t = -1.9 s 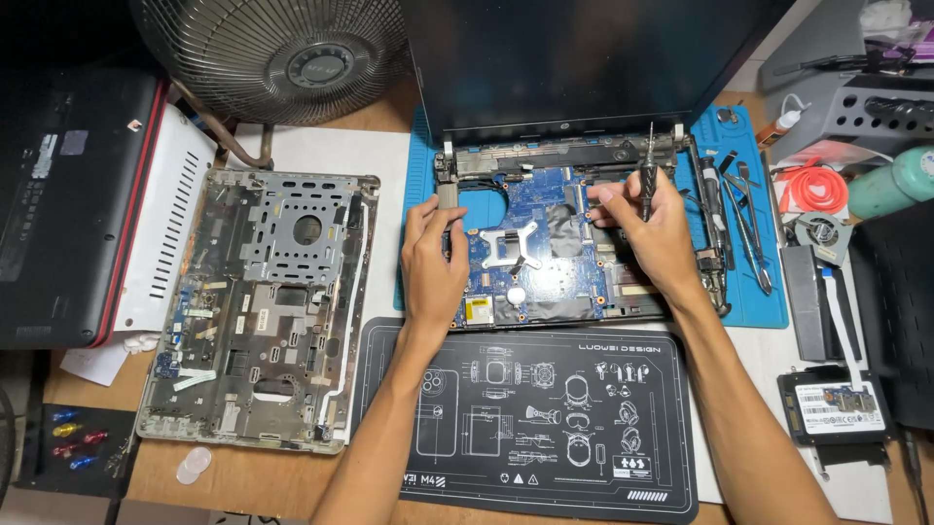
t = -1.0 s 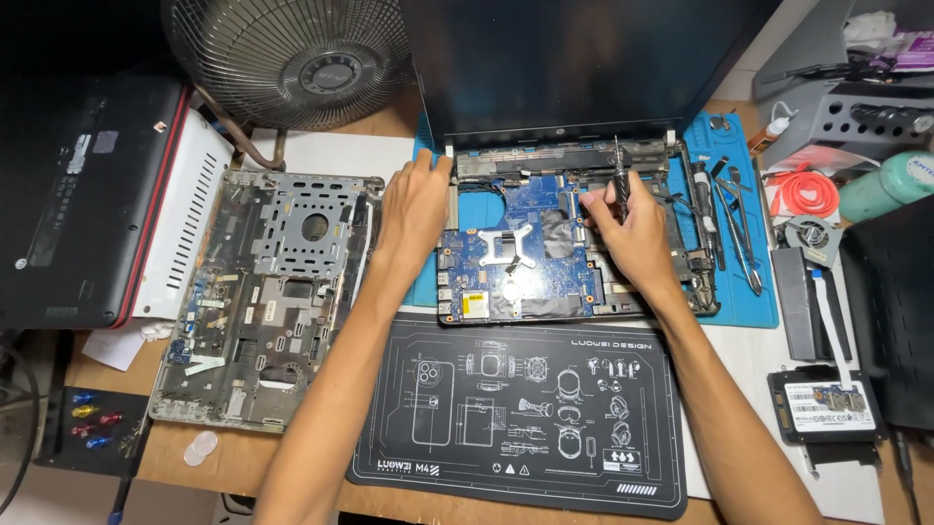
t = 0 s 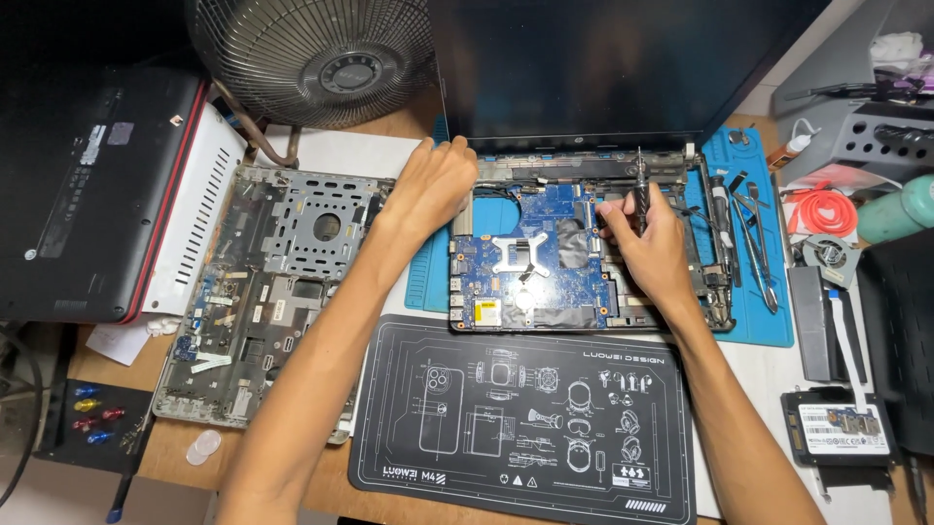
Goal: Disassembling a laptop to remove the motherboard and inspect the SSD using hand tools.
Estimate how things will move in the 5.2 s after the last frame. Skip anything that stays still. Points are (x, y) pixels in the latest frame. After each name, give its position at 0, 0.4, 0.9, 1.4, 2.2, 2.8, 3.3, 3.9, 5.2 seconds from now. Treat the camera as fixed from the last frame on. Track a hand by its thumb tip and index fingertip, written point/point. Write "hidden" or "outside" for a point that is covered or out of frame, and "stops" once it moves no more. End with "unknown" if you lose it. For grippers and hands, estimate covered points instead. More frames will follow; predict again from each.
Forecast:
black precision screwdriver: (641, 193) (639, 191) (639, 190) (638, 189) (638, 190) (640, 189) (644, 188) (659, 184) (656, 186)
left hand: (456, 186)/(462, 172) (464, 194)/(460, 179) (525, 250)/(517, 227) (521, 249)/(518, 223) (516, 243)/(519, 229) (516, 244)/(518, 230) (515, 242)/(518, 230) stops
right hand: (608, 206)/(624, 214) (606, 205)/(624, 213) (606, 203)/(623, 212) (605, 204)/(623, 211) (601, 205)/(621, 210) (601, 205)/(623, 208) (605, 205)/(626, 208) (614, 199)/(639, 202) (614, 201)/(638, 205)

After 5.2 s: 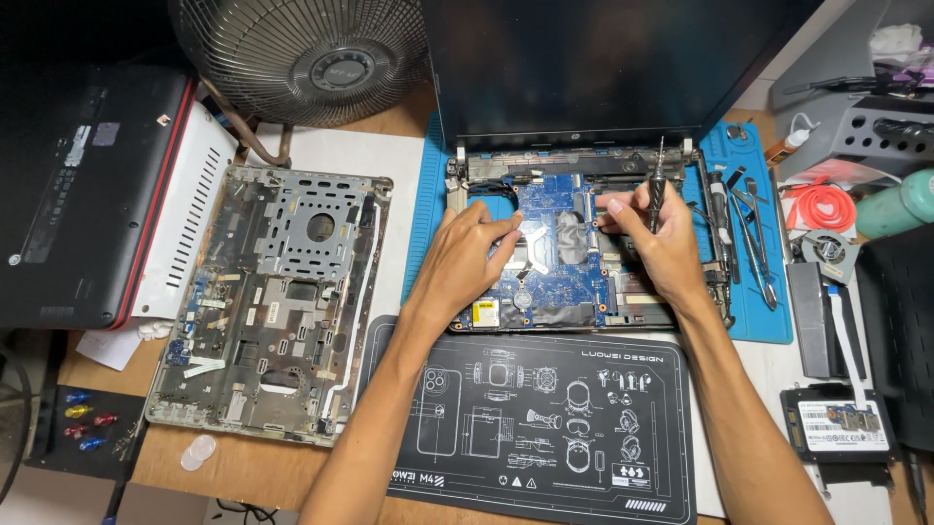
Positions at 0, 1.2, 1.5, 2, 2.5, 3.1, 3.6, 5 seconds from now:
blue laptop motherboard: (540, 257) (542, 269) (541, 275) (534, 276) (531, 278) stops
black precision screwdriver: (657, 185) (648, 188) (643, 191) (636, 193) (624, 184) (654, 60) (545, 38) outside
left hand: (515, 236)/(521, 224) (512, 250)/(518, 232) (511, 263)/(513, 242) (507, 264)/(508, 242) (505, 264)/(506, 243) (501, 266)/(502, 238) stops
right hand: (615, 201)/(638, 204) (604, 208)/(630, 208) (601, 212)/(626, 210) (594, 213)/(618, 212) (607, 187)/(612, 225) (640, 29)/outside (540, 0)/outside outside

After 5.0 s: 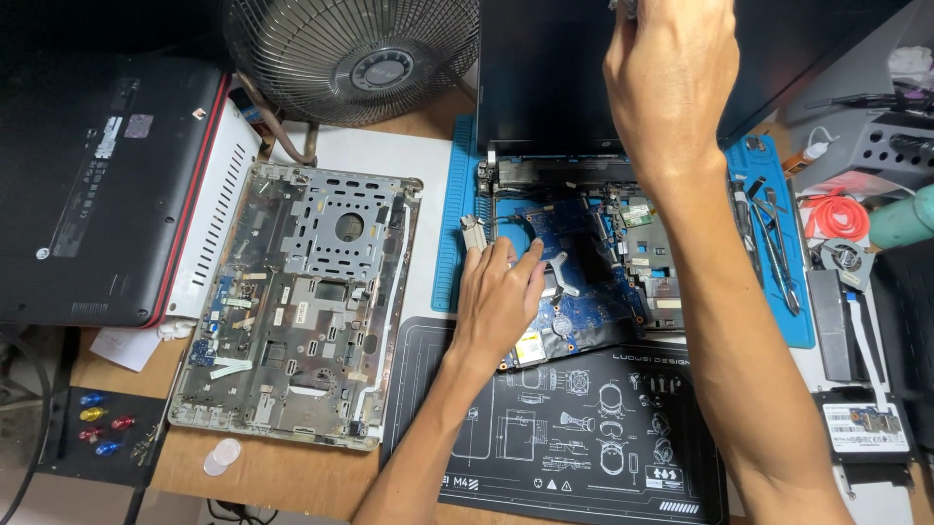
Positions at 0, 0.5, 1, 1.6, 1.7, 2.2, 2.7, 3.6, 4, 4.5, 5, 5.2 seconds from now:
blue laptop motherboard: (565, 280) (565, 281) (565, 279) (565, 278) (565, 278) (566, 279) (565, 279) (536, 284) (440, 294) (351, 271) (320, 255) (324, 265)
black precision screwdriver: (619, 6) (620, 9) (621, 8) (621, 8) (621, 9) (620, 111) (627, 139) (634, 243) (557, 274) (460, 218) (417, 210) (427, 212)
left hand: (541, 268)/(540, 239) (541, 268)/(540, 239) (543, 267)/(540, 238) (543, 266)/(540, 238) (543, 268)/(540, 239) (542, 267)/(541, 242) (544, 266)/(540, 240) (511, 278)/(505, 253) (409, 301)/(395, 278) (333, 287)/(304, 272) (308, 275)/(279, 267) (311, 280)/(278, 266)
right hand: (643, 0)/outside (638, 3)/outside (642, 2)/outside (638, 3)/outside (642, 3)/outside (633, 69)/(649, 1) (639, 107)/(633, 37) (610, 238)/(602, 230) (526, 291)/(514, 273) (435, 235)/(426, 211) (395, 224)/(386, 200) (406, 221)/(398, 207)

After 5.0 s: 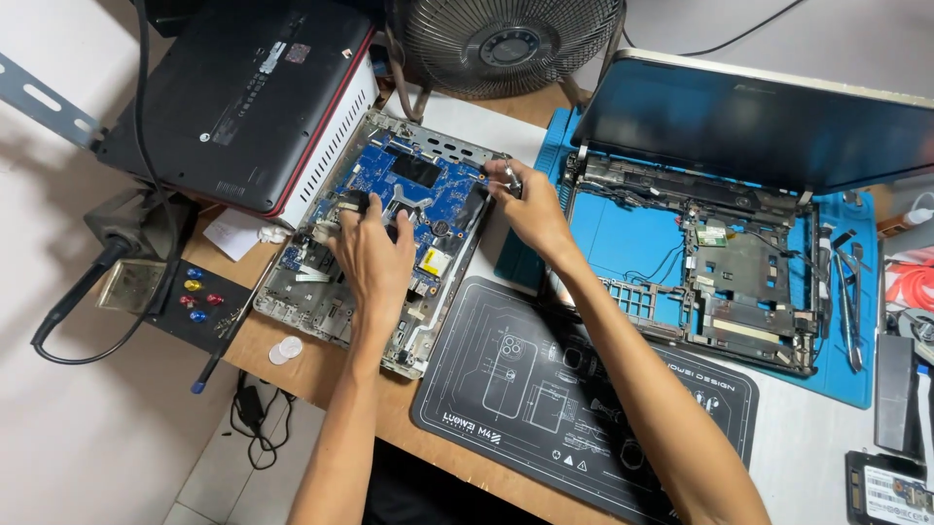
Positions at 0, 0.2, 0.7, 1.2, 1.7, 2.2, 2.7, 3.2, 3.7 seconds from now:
blue laptop motherboard: (410, 203) (414, 211) (579, 294) (708, 421) (699, 462) (708, 462) (706, 460) (703, 451) (703, 451)
black precision screwdriver: (509, 181) (521, 183) (706, 251) (842, 413) (822, 455) (825, 384) (790, 355) (825, 364) (826, 365)
left hand: (402, 213)/(378, 201) (408, 215)/(382, 197) (578, 289)/(559, 249) (725, 415)/(712, 354) (712, 462)/(713, 404) (718, 458)/(711, 402) (713, 404)/(715, 374) (745, 148)/(757, 126) (786, 98)/(817, 46)
right hand: (487, 189)/(484, 166) (501, 185)/(496, 172) (682, 251)/(669, 243) (801, 394)/(793, 393) (794, 444)/(807, 464) (816, 386)/(819, 381) (753, 345)/(759, 361) (775, 371)/(830, 360) (775, 372)/(828, 355)

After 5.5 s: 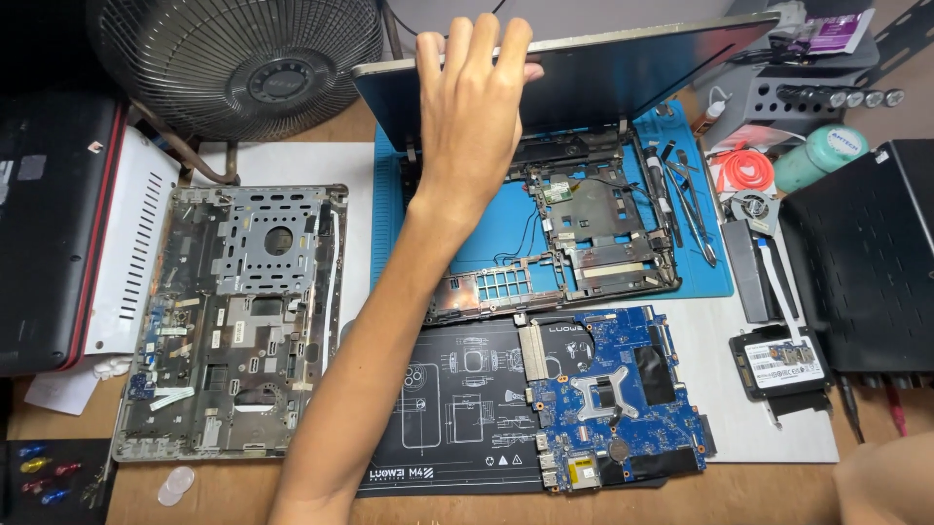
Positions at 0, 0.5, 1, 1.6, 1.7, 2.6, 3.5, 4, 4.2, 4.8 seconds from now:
black precision screwdriver: hidden hidden hidden (708, 270) (707, 269) (514, 257) (367, 195) (357, 191) (366, 195) (490, 234)
open laptop chassis with screen: (527, 160) (524, 161) (525, 161) (509, 178) (502, 177) (307, 254) (182, 308) (168, 298) (173, 296) (152, 319)
left hand: (524, 51)/(516, 57) (518, 52)/(518, 48) (512, 59)/(521, 56) (482, 69)/(508, 46) (467, 69)/(492, 51) (129, 197)/(111, 225) outside outside outside (348, 219)/(315, 182)

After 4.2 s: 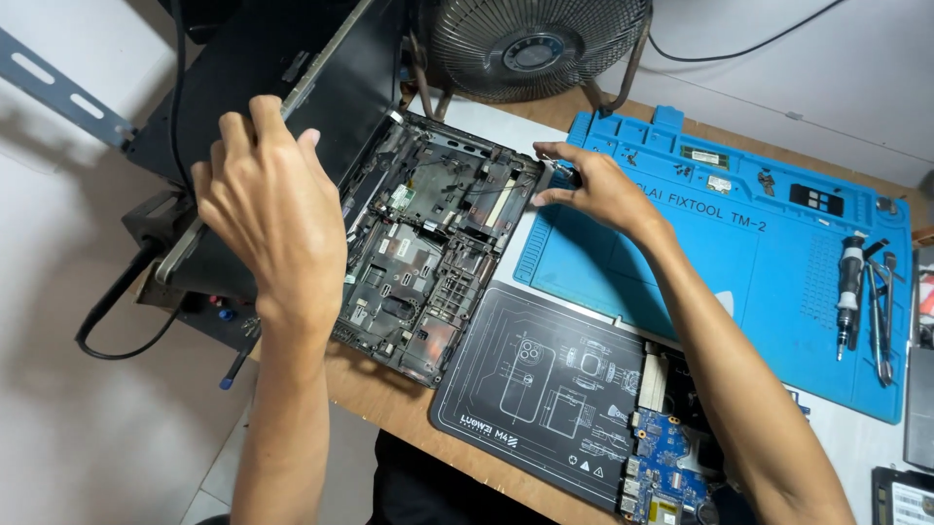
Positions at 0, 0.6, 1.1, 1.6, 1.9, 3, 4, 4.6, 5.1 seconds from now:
blue laptop motherboard: (680, 458) (680, 458) (711, 467) (708, 467) (714, 454) (696, 284) stops
black precision screwdriver: (563, 174) (669, 251) (830, 400) (828, 448) (852, 436) (808, 257) (800, 256) stops
open laptop chassis with screen: (359, 197) (336, 209) stops
left hand: (308, 138)/(277, 114) (565, 186)/(556, 144) (685, 366)/(663, 330) (679, 382)/(679, 364) (689, 363)/(689, 355) (673, 199)/(671, 197) (668, 213)/(662, 203) stops
right hand: (531, 203)/(535, 146) (637, 265)/(633, 248) (783, 401)/(812, 399) (793, 437)/(810, 432) (815, 423)/(827, 416) (777, 249)/(792, 261) (784, 243)/(794, 260) stops

